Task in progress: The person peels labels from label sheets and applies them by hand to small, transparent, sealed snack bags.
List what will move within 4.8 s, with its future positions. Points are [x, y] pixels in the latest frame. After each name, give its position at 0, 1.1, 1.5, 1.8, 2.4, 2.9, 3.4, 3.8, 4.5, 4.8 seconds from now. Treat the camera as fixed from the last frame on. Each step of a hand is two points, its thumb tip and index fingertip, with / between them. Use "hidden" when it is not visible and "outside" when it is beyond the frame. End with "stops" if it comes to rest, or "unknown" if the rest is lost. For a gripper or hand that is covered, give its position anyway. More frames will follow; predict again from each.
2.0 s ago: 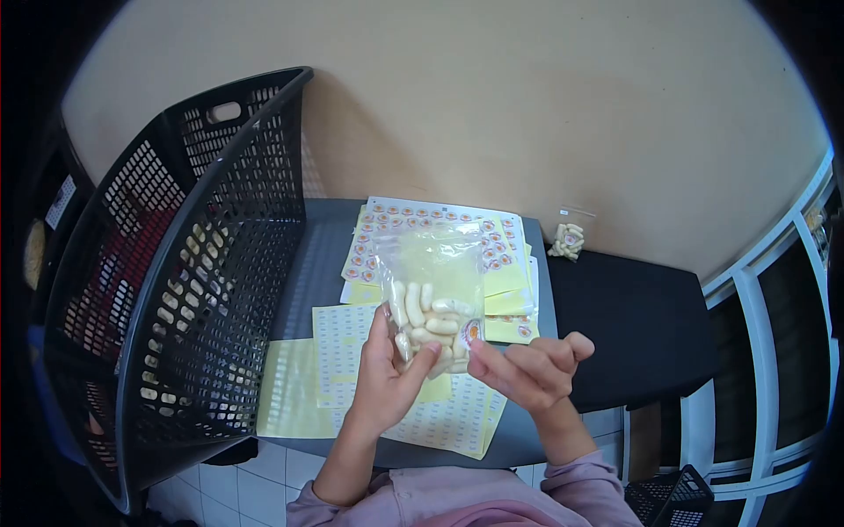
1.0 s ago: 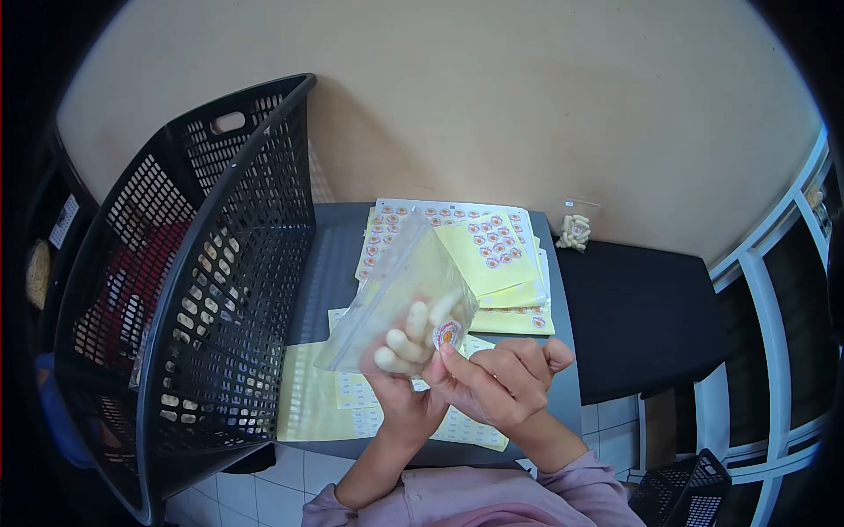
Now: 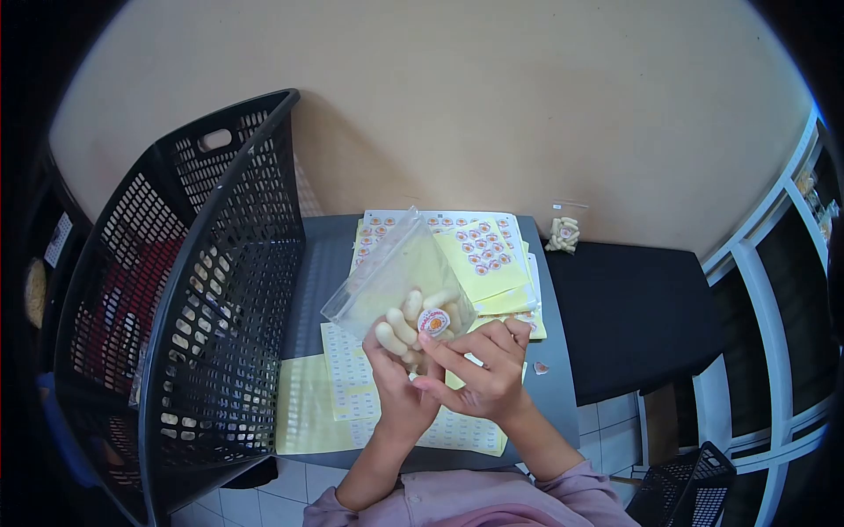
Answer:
clear zip bag of white snacks: [401, 295] [519, 314] [522, 323] [433, 332] [358, 360] [369, 360] [336, 366] stops
round orange and white logo sticker: [434, 323] [531, 335] [530, 343] [441, 351] [391, 359] [360, 362] [343, 372] [334, 374] stops
yellow sheet of small white labels: [353, 365] [353, 365] [353, 365] [353, 365] [353, 365] [397, 361] [393, 361] [394, 352] [392, 356] [388, 358]
left hand: [437, 348]/[394, 322] [537, 332]/[520, 306] [546, 348]/[521, 313] [446, 354]/[431, 319] [345, 372]/[363, 350] [352, 371]/[370, 353] [334, 380]/[312, 352] [413, 382]/[405, 367] [412, 378]/[408, 374] [398, 377]/[395, 369]
right hand: [413, 382]/[424, 339] [547, 335]/[551, 298] [548, 337]/[551, 303] [507, 338]/[513, 303] [432, 396]/[443, 360] [421, 391]/[420, 366] [429, 376]/[427, 351] [429, 372]/[454, 335] [426, 377]/[449, 333] [440, 368]/[463, 329]

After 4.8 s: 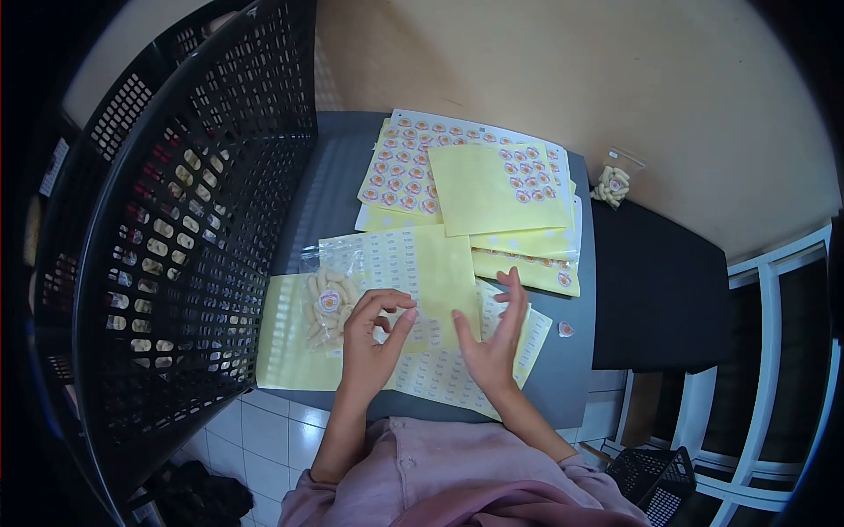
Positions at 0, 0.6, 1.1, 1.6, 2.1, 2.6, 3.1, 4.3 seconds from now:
clear zip bag of white snacks: [331, 294] [331, 294] [339, 300] [414, 318] [530, 310] [560, 321] [593, 326] [611, 187]
round orange and white logo sticker: [330, 300] [330, 300] [334, 309] [423, 327] [503, 340] [578, 350] [604, 357] [613, 195]
small white rectangular label: [414, 303] [422, 347] [421, 331] [448, 326] [522, 314] [544, 315] [580, 319] [606, 163]
left hand: [409, 318]/[407, 307] [396, 345]/[376, 304] [339, 318]/[302, 285] [424, 331]/[397, 276] [529, 347]/[520, 283] [554, 358]/[556, 296] [580, 364]/[585, 303] [409, 293]/[370, 264]
right hand: [461, 313]/[498, 271] [421, 362]/[425, 356] [426, 339]/[425, 334] [461, 328]/[461, 321] [537, 316]/[541, 308] [551, 320]/[567, 311] [580, 330]/[636, 298] [612, 207]/[621, 203]

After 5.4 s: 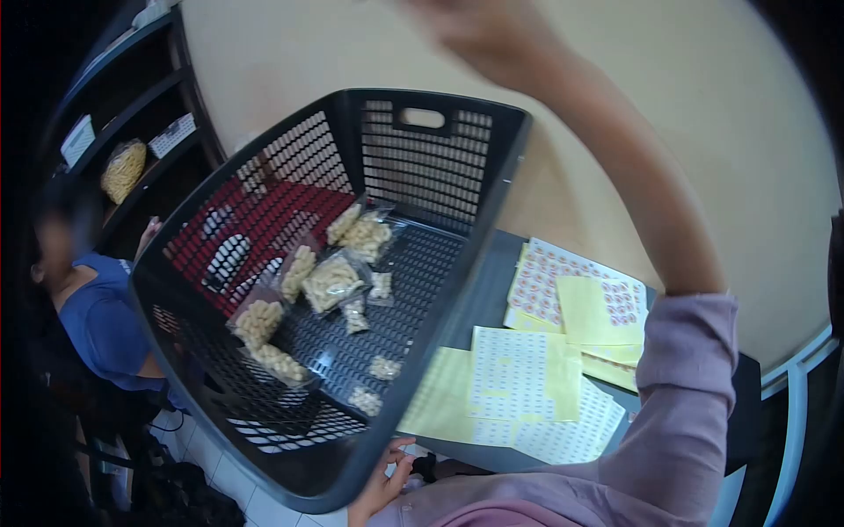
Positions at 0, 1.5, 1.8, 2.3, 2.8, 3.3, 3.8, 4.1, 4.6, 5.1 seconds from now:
clear zip bag of white snacks: [334, 282] [296, 109] [608, 295] [600, 391] [601, 379] [595, 379] [593, 385] [599, 381] [607, 379] [613, 372]
left hand: [412, 459]/[412, 443] [411, 468]/[413, 448] [498, 443]/[496, 410] [624, 387]/[626, 370] [621, 366]/[626, 361] [623, 362]/[621, 358] [625, 366]/[622, 355] [635, 366]/[633, 348] [648, 363]/[645, 339] [649, 350]/[641, 315]
right hand: outside/[385, 4] [345, 80]/[335, 70] [652, 283]/[667, 292] [670, 368]/[687, 351] [647, 361]/[655, 332] [637, 356]/[648, 330] [636, 363]/[637, 355] [641, 366]/[645, 357] [649, 363]/[655, 355] [658, 350]/[662, 344]

